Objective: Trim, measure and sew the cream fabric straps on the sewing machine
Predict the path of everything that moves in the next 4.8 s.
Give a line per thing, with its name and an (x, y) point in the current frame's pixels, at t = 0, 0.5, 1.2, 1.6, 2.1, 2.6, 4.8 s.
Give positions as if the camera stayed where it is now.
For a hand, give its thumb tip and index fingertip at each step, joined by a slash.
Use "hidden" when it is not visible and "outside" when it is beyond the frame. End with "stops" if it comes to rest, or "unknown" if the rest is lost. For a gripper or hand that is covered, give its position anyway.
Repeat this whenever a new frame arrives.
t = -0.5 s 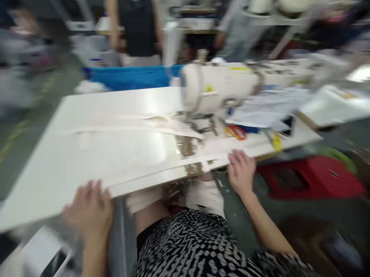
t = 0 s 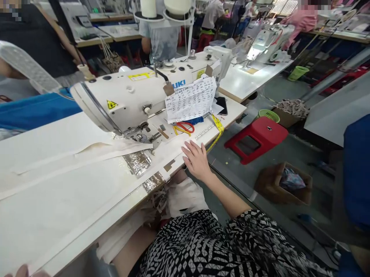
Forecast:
cream fabric strap: (127, 190) (161, 176) hidden hidden hidden hidden hidden
cream fabric strap: hidden hidden hidden (200, 187) (198, 197) (151, 157) (135, 189)
right hand: (184, 157)/(181, 149) (202, 156)/(197, 150) (195, 185)/(195, 187) (203, 180)/(205, 183) (211, 179)/(211, 182) (210, 125)/(204, 124) (195, 160)/(189, 150)

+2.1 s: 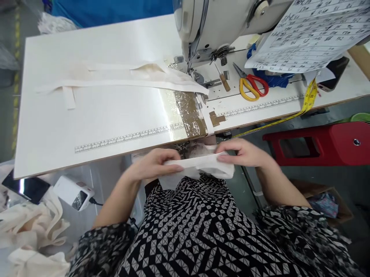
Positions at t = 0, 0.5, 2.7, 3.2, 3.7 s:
cream fabric strap: (197, 165) (172, 110) (152, 131) (155, 129) (170, 149)
left hand: (182, 168)/(178, 167) (80, 133)/(82, 125) unknown
right hand: (217, 158)/(216, 159) (258, 102)/(251, 97) (214, 133)/(213, 121) (215, 124)/(213, 115) (223, 143)/(219, 138)

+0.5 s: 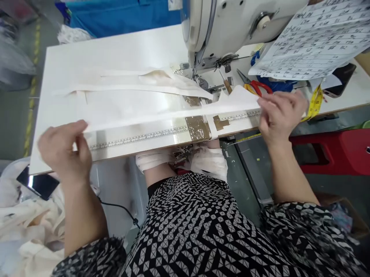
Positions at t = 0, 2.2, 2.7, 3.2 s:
cream fabric strap: (176, 114) (156, 134) (160, 131) (174, 152)
right hand: (263, 108)/(256, 103) (218, 137)/(217, 125) (219, 128)/(218, 119) (227, 148)/(223, 142)

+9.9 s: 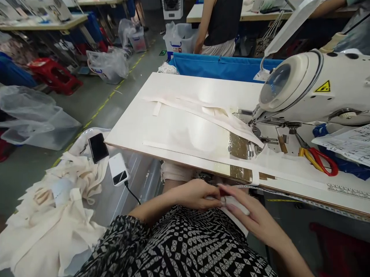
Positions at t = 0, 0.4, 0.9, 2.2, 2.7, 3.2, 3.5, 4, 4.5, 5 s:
yellow and white tape measure: (301, 200) (307, 223) (252, 191) (294, 213) (296, 210) (296, 208) (308, 212) (302, 211) (303, 211) (312, 215)
left hand: (218, 205)/(216, 207) (185, 162)/(184, 168) (188, 163)/(192, 153) (183, 163)/(188, 155) (182, 162)/(186, 150) (198, 174)/(204, 160) (198, 174)/(203, 162) (194, 171)/(200, 159) (216, 180)/(219, 160) (211, 181)/(216, 166)
right hand: (228, 205)/(219, 185) (218, 164)/(217, 168) (224, 159)/(225, 164) (219, 162)/(215, 162) (212, 162)/(204, 160) (212, 160)/(209, 159) (226, 166)/(225, 165) (220, 164)/(219, 163) (222, 162)/(220, 161) (244, 173)/(243, 172)

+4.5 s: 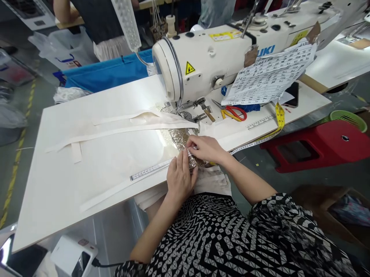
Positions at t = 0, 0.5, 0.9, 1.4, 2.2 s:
cream fabric strap: (171, 162) (171, 162) (171, 162) (171, 162) (177, 156)
yellow and white tape measure: (251, 145) (257, 143) (258, 144) (256, 144) (281, 121)
left hand: (195, 166)/(186, 149) (193, 169)/(188, 154) (189, 170)/(186, 156) (188, 170)/(184, 156) (143, 192)/(135, 178)
right hand: (190, 148)/(188, 148) (210, 144)/(208, 144) (211, 145)/(209, 144) (210, 145)/(208, 145) (219, 152)/(213, 145)

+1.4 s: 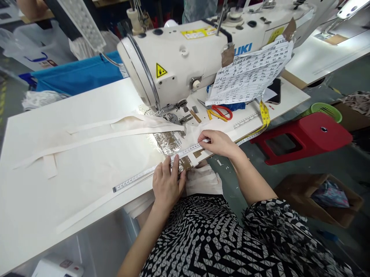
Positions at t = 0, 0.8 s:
cream fabric strap: (164, 162) (170, 157)
yellow and white tape measure: (246, 139) (267, 116)
left hand: (182, 170)/(177, 156) (137, 196)/(127, 183)
right hand: (202, 143)/(200, 143) (211, 150)/(204, 143)

